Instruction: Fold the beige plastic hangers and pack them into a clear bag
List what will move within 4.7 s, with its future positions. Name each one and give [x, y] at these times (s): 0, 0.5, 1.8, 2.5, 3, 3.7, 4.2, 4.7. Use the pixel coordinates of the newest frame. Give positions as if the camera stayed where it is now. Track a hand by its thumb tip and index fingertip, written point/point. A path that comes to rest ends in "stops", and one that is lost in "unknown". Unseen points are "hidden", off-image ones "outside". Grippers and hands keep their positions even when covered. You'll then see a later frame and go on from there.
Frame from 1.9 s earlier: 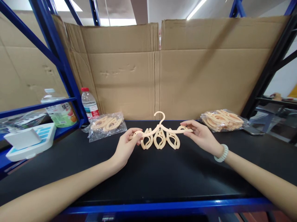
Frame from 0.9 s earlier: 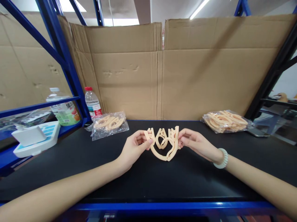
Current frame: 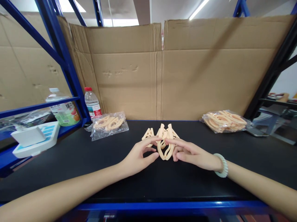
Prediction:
beige folding hanger: [165, 144] [164, 143] [170, 138] [187, 139] [185, 135] [178, 123] [179, 126] [179, 126]
beige folding hanger: [175, 136] [175, 136] [175, 136] [175, 136] [172, 135] [168, 123] stops
beige folding hanger: [161, 137] [161, 137] [161, 137] [161, 137] [161, 137] [158, 124] stops
beige folding hanger: [148, 135] [148, 135] [148, 135] [148, 135] [148, 135] [148, 123] stops
left hand: [159, 154]/[164, 140] [159, 150]/[161, 141] [158, 158]/[165, 141] [154, 158]/[161, 143] [163, 163]/[164, 141] [158, 138]/[161, 125] [132, 125]/[123, 119] [128, 127]/[126, 128]
right hand: [177, 156]/[164, 141] [179, 160]/[166, 142] [179, 144]/[169, 139] [187, 141]/[190, 141] [170, 154]/[165, 139] [167, 134]/[165, 124] [173, 145]/[167, 140] [173, 145]/[168, 140]

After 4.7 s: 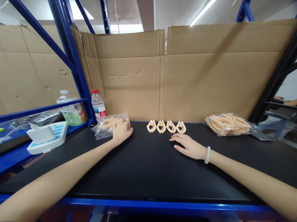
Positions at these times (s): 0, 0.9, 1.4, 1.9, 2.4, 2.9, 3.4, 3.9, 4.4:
beige folding hanger: [181, 128] [181, 128] [181, 128] [181, 128] [181, 128] [181, 128] [181, 127] [196, 141] [211, 128]
clear plastic bag: [112, 126] [170, 136] [173, 150] [174, 153] stops
left hand: [132, 128]/[129, 128] [149, 145]/[153, 149] [153, 154]/[155, 160] [156, 157]/[157, 160] [161, 174]/[172, 151] [160, 170]/[171, 150] [162, 162]/[170, 147] [166, 171]/[175, 154] [164, 165]/[173, 157]
right hand: [175, 146]/[170, 142] [194, 125]/[189, 126] [175, 155]/[169, 139] unknown

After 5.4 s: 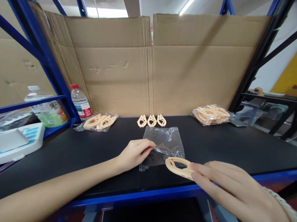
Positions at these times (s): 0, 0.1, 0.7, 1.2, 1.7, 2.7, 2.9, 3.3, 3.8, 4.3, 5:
beige folding hanger: [181, 168] [179, 170] [168, 154] [172, 145] [166, 139] [164, 136] [163, 135] [163, 132] [164, 136] stops
beige folding hanger: [161, 121] [161, 121] [161, 121] [161, 121] [161, 121] [161, 121] [161, 121] [161, 121] [161, 121] [165, 124] [181, 139]
clear plastic bag: [162, 147] [162, 146] [161, 145] [161, 146] [159, 147] [157, 150] [157, 150] [156, 149] [159, 149] [158, 148] [159, 145]
left hand: [151, 148]/[155, 148] [151, 148]/[154, 148] [151, 148]/[155, 148] [152, 149]/[157, 149] [153, 151]/[158, 150] [156, 158]/[160, 142] [156, 158]/[161, 143] [156, 158]/[161, 143] [154, 157]/[159, 148] [152, 155]/[154, 155] [151, 150]/[151, 152]
right hand: [218, 193]/[192, 179] [211, 191]/[189, 179] [186, 181]/[169, 164] [178, 162]/[173, 157] [174, 150]/[173, 155] [166, 149]/[163, 147] [165, 147]/[162, 145] [167, 147]/[162, 142] [167, 120]/[158, 118] unknown

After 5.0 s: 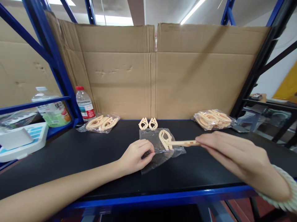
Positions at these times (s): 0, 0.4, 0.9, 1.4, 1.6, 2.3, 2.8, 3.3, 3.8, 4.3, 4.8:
beige folding hanger: [184, 143] [169, 152] [166, 139] [163, 139] stops
beige folding hanger: [153, 124] [153, 124] [153, 124] [153, 124] [153, 124] [173, 125] [180, 154] [158, 150] [148, 144] stops
beige folding hanger: [143, 124] [143, 124] [143, 124] [143, 124] [143, 124] [143, 124] [143, 124] [143, 124] [143, 124] [143, 124] [153, 126]
left hand: [153, 153]/[153, 155] [152, 150]/[152, 152] [154, 152]/[155, 154] [155, 158]/[155, 160] [154, 159]/[156, 161] [151, 158]/[151, 161] [150, 156]/[149, 159] [151, 155]/[150, 158] [150, 156]/[149, 159] stops
right hand: [212, 149]/[199, 143] [192, 170]/[173, 161] [171, 151]/[170, 155] [162, 126]/[161, 127] [159, 126]/[151, 122] [181, 126]/[178, 126] [204, 158]/[193, 152] [165, 159]/[166, 164] [163, 146]/[163, 149] [150, 122]/[139, 119] [160, 125]/[157, 125]

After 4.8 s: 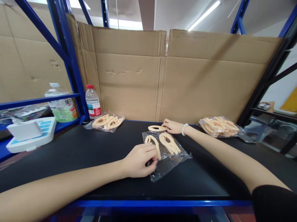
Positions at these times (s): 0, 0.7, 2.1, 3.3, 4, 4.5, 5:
beige folding hanger: [169, 143] [169, 143] [169, 143] [169, 140] [176, 140] hidden hidden
beige folding hanger: [157, 128] [166, 127] [154, 141] [154, 142] [162, 145] hidden hidden
clear plastic bag: [165, 154] [165, 152] [162, 150] [162, 144] [168, 146] [214, 150] [220, 149]
left hand: [155, 160]/[154, 163] [155, 159]/[154, 162] [155, 154]/[154, 158] [151, 153]/[153, 151] [163, 169]/[172, 156] [210, 167]/[216, 155] [197, 140]/[208, 136]
right hand: [165, 128]/[161, 127] [174, 124]/[172, 125] [176, 157]/[169, 157] [181, 146]/[181, 141] [192, 143]/[189, 148] [227, 134]/[224, 136] [206, 157]/[208, 151]

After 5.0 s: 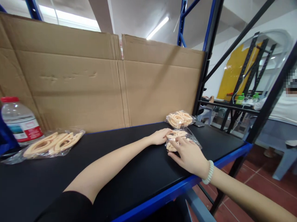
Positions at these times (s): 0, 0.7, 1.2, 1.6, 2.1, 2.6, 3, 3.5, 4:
clear plastic bag: [182, 140] [192, 143] [193, 137] [194, 133] [191, 135] stops
clear bag of beige hangers: [51, 145] [51, 145] [51, 145] [51, 145] [51, 145] [51, 145] [58, 146] [69, 144] [104, 145]
left hand: [165, 138]/[173, 131] [180, 153]/[188, 145] [196, 151]/[198, 143] [197, 146]/[197, 138] [157, 141]/[162, 138] [86, 138]/[88, 132] [64, 146]/[48, 139] [74, 145]/[60, 142] [102, 150]/[104, 137]
right hand: [170, 152]/[172, 145] [199, 143]/[196, 137] [200, 143]/[193, 135] [199, 138]/[192, 130] [205, 121]/[197, 121] [96, 144]/[92, 146] [58, 156]/[59, 149] [70, 157]/[73, 146] [109, 164]/[105, 150]

